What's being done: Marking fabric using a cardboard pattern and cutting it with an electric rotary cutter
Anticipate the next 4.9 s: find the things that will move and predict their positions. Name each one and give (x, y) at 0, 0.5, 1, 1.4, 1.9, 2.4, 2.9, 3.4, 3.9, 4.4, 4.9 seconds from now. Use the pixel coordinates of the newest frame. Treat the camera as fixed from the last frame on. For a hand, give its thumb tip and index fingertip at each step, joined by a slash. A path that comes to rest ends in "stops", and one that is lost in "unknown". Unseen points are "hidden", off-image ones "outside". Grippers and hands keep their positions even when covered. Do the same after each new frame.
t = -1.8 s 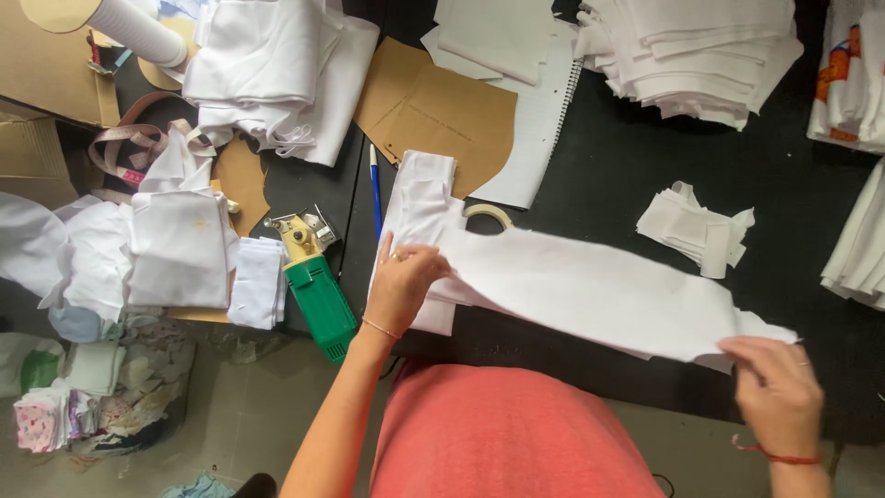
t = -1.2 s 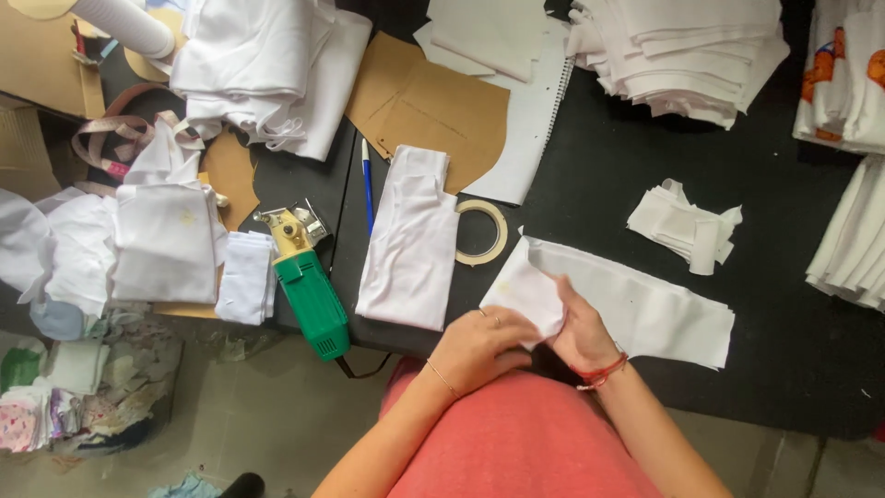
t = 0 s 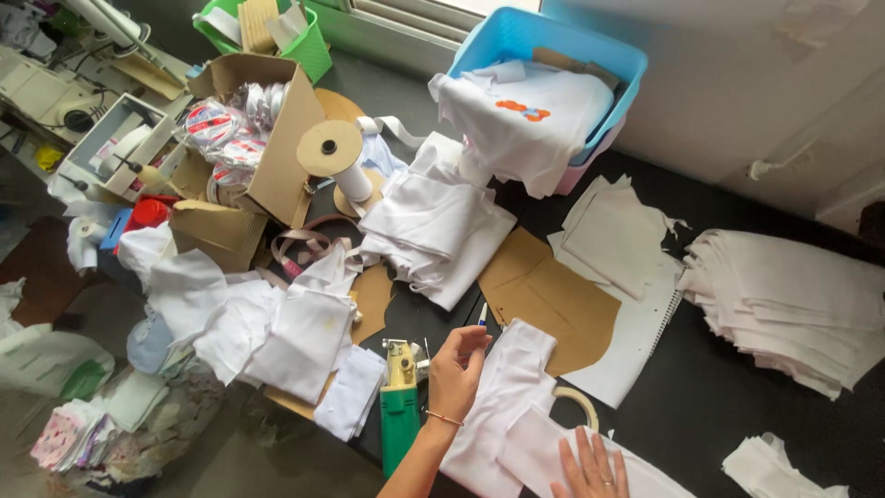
plain white long fabric panel: (581, 468) (603, 460) stops
stack of white bear-print fabric panels: (523, 122) (523, 122) (520, 108) (672, 134) (585, 245) (544, 268) (547, 271) (459, 240) stops
white romper panel with bear print: hidden hidden hidden hidden hidden hidden hidden (579, 229) (571, 251) (572, 251) (504, 201)
left hand: (481, 348)/(486, 333) (543, 249)/(539, 223) (544, 119)/(551, 120) (582, 110)/(627, 99) (526, 250)/(548, 267) (523, 292)/(539, 278) (531, 239)/(539, 222) (566, 232)/(568, 220) (573, 273)/(564, 271) (518, 238)/(510, 233) (288, 148)/(268, 132)
right hand: (552, 481)/(563, 440) (566, 461)/(565, 437) (558, 470)/(565, 439) (675, 415)/(584, 386) (617, 282)/(614, 261) (595, 292)/(592, 275) (597, 246)/(604, 219) (600, 239)/(604, 219) (602, 227)/(598, 227) (629, 236)/(624, 234) (693, 196)/(689, 198)

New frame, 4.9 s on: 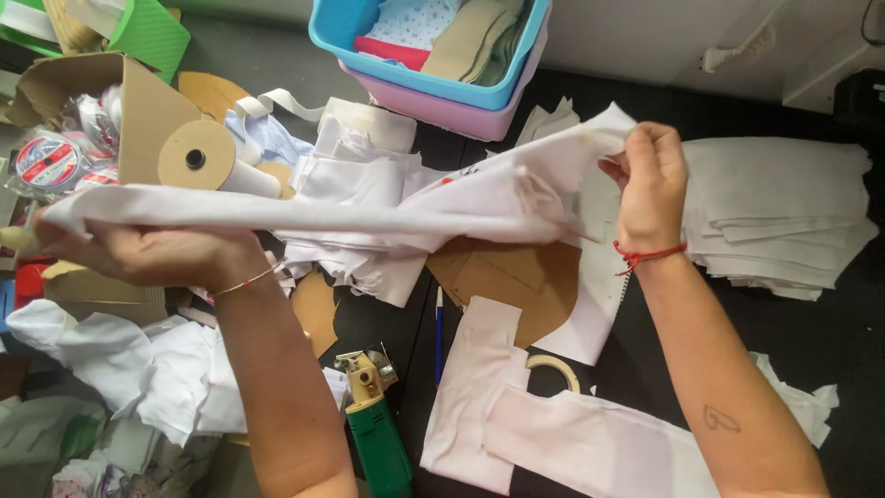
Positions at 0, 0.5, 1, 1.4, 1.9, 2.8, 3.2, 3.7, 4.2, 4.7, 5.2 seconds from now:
white romper panel with bear print: (401, 205) (539, 199) (706, 299) (766, 445) outside outside (669, 481) (658, 473) (656, 469) (649, 469) (653, 477)
left hand: (90, 211)/(40, 203) (481, 171)/(401, 4) unknown
right hand: (636, 134)/(631, 137) outside (762, 466)/(771, 431) outside outside outside outside outside outside outside outside

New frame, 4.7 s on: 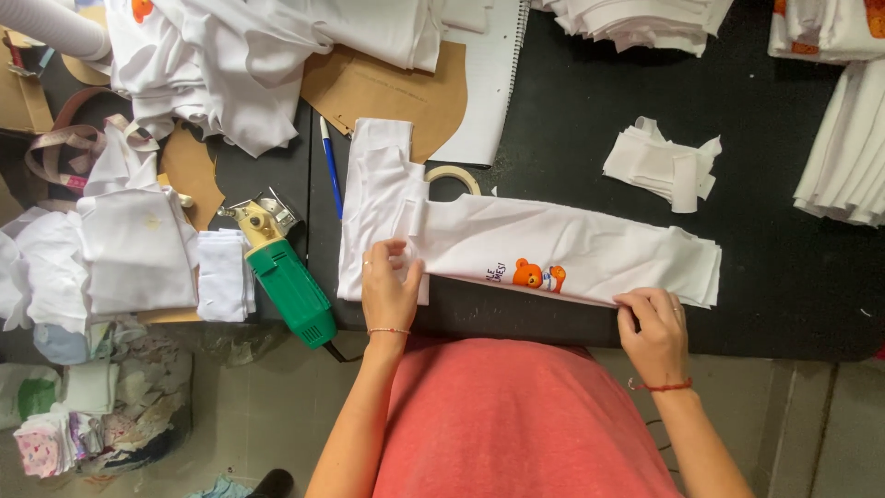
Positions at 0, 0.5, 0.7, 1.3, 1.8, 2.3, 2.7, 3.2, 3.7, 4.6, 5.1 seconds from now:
small white fabric cuff piece: (684, 184) (684, 184) (691, 188) (751, 192) (794, 208) stops
small white fabric cuff piece: hidden hidden hidden (679, 166) (739, 227) (754, 220) (766, 214) stops
white fabric rectangle: hidden hidden hidden hidden (690, 146) (667, 157) (662, 161) (567, 170) (556, 141) stops
long white fabric strip: hidden hidden hidden hidden hidden hidden hidden (672, 159) (668, 158) (699, 142) (708, 145)
bunch of white fabric strips: (655, 160) (655, 160) (655, 160) (655, 160) (655, 160) (655, 160) (655, 160) (655, 160) (655, 160) (643, 136) (653, 130)
left hand: (420, 263)/(403, 248) (454, 261)/(451, 252) (560, 251)/(559, 239) (662, 173)/(655, 163) (751, 195)/(747, 176) (701, 193)/(710, 172) (718, 178)/(683, 169) (590, 168)/(572, 167) (633, 149)/(621, 128) (618, 122)/(608, 112) (715, 182)/(706, 139)
right hand: (625, 300)/(618, 300) (732, 270)/(729, 266) (678, 203)/(701, 193) (766, 206)/(771, 190) (754, 226)/(767, 199) (714, 171)/(727, 160) (703, 190)/(714, 179) (705, 184)/(721, 168) (693, 187)/(708, 183) (715, 143)/(721, 128) (746, 136)/(737, 122)

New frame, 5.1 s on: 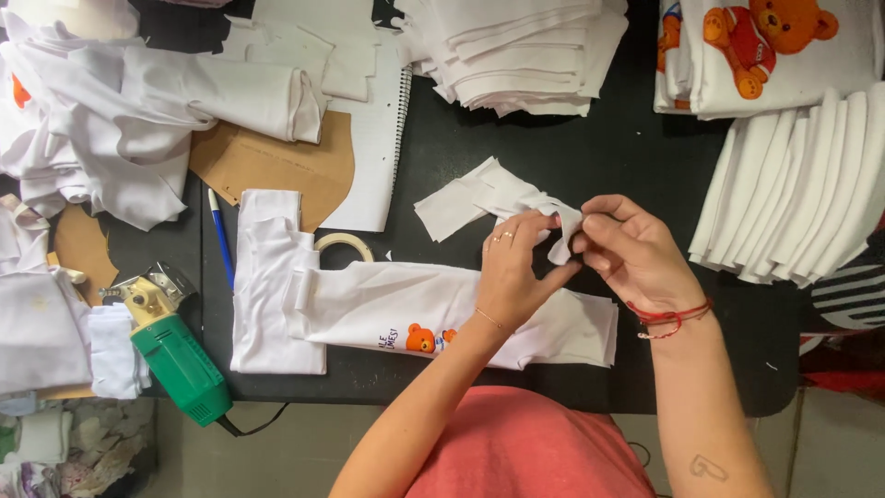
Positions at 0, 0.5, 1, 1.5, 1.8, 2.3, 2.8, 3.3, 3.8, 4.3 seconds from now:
long white fabric strip: (560, 228) (577, 249) (485, 318) (456, 323) (443, 339) (469, 350) (462, 337) (474, 341) (485, 331) (453, 332)
left hand: (572, 264)/(556, 224) (595, 271)/(578, 264) (479, 324)/(474, 318) (420, 324)/(424, 324) (443, 341)/(437, 333) (440, 355)/(451, 340) (440, 325)/(445, 301) (486, 339)/(479, 292) (482, 326)/(473, 290) (401, 334)/(377, 323)
right hand: (590, 223)/(586, 206) (644, 237)/(624, 212) (496, 347)/(487, 300) (488, 332)/(484, 300) (454, 363)/(458, 342) (489, 330)/(482, 329) (477, 353)/(478, 353) (487, 328)/(477, 319) (475, 358)/(482, 268) (501, 341)/(498, 315)

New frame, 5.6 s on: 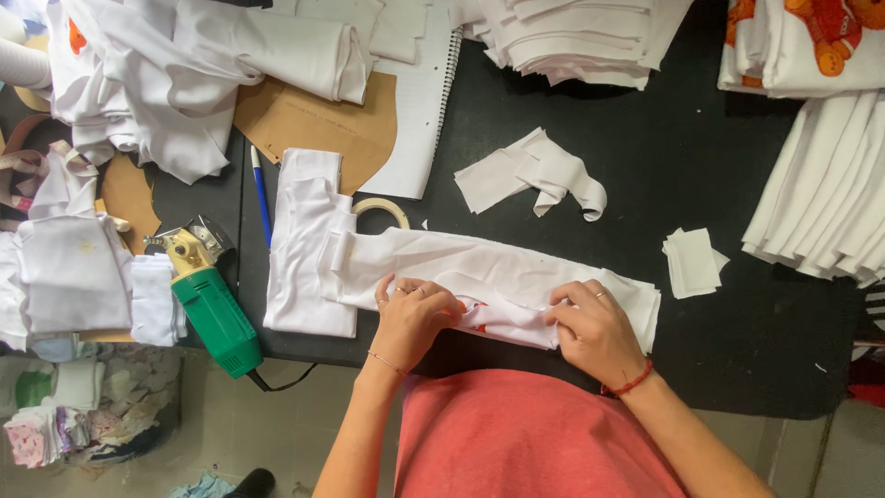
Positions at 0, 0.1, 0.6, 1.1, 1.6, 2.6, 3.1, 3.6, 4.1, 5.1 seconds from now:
small white fabric cuff piece: (690, 263) (690, 263) (690, 263) (690, 263) (690, 263) (690, 263) (690, 263) (690, 263) (690, 263) (608, 264)
white fabric rectangle: (494, 174) (494, 174) (494, 174) (494, 174) (494, 174) (520, 164) (501, 173) stops
white fabric rectangle: hidden hidden hidden hidden hidden (522, 161) (504, 166) (517, 231) (492, 298) (517, 305)
long white fabric strip: (501, 310) (492, 304) (491, 299) (491, 294) (500, 292) (510, 287) (510, 287) (510, 287) hidden hidden
bunch of white fabric strips: (566, 177) (566, 177) (566, 177) (566, 177) (566, 177) (627, 152) (624, 163) stops
left hand: (458, 312)/(454, 312) (457, 321)/(455, 320) (471, 290)/(462, 270) (460, 279)/(450, 259) (461, 285)/(449, 276) (515, 158)/(506, 149) (476, 186)/(469, 175) (522, 234)/(519, 212) (455, 284)/(450, 257) (591, 267)/(594, 251)
right hand: (556, 315)/(550, 324) (531, 324)/(515, 313) (518, 317)/(518, 319) (531, 317)/(532, 296) (532, 305)/(543, 296) (571, 183)/(574, 158) (531, 159)/(529, 148) (530, 237)/(511, 207) (544, 310)/(536, 299) (641, 285)/(645, 277)

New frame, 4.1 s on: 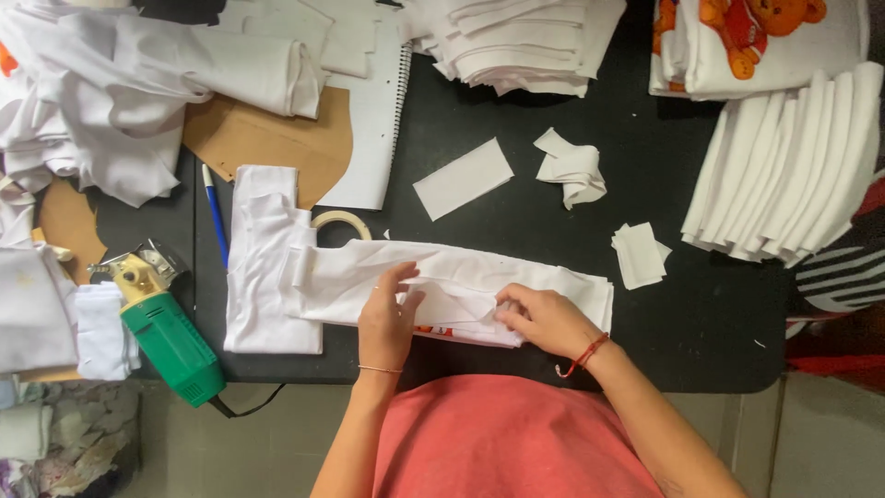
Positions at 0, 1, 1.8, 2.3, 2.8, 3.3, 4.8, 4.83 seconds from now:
small white fabric cuff piece: (637, 256) (564, 263) (547, 252) (551, 251) (530, 210) stops
small white fabric cuff piece: hidden (566, 267) (550, 257) (551, 261) (613, 271) (495, 300) stops
white fabric rectangle: (456, 304) (482, 305) stops
bunch of white fabric strips: (571, 169) (571, 169) (571, 169) (571, 169) (571, 169) (568, 164) (577, 190) (578, 191)
left hand: (419, 293)/(412, 267) (548, 268)/(551, 253) (540, 286)/(534, 251) (542, 283)/(538, 249) (488, 222)/(493, 193) (480, 295)/(478, 267) (534, 180)/(531, 173) (529, 174)/(526, 167)
right hand: (507, 312)/(499, 302) (593, 281)/(595, 274) (556, 281)/(556, 276) (563, 276)/(564, 273) (638, 270)/(641, 260) (571, 191)/(589, 158) (615, 187)/(621, 185) (617, 185)/(622, 184)

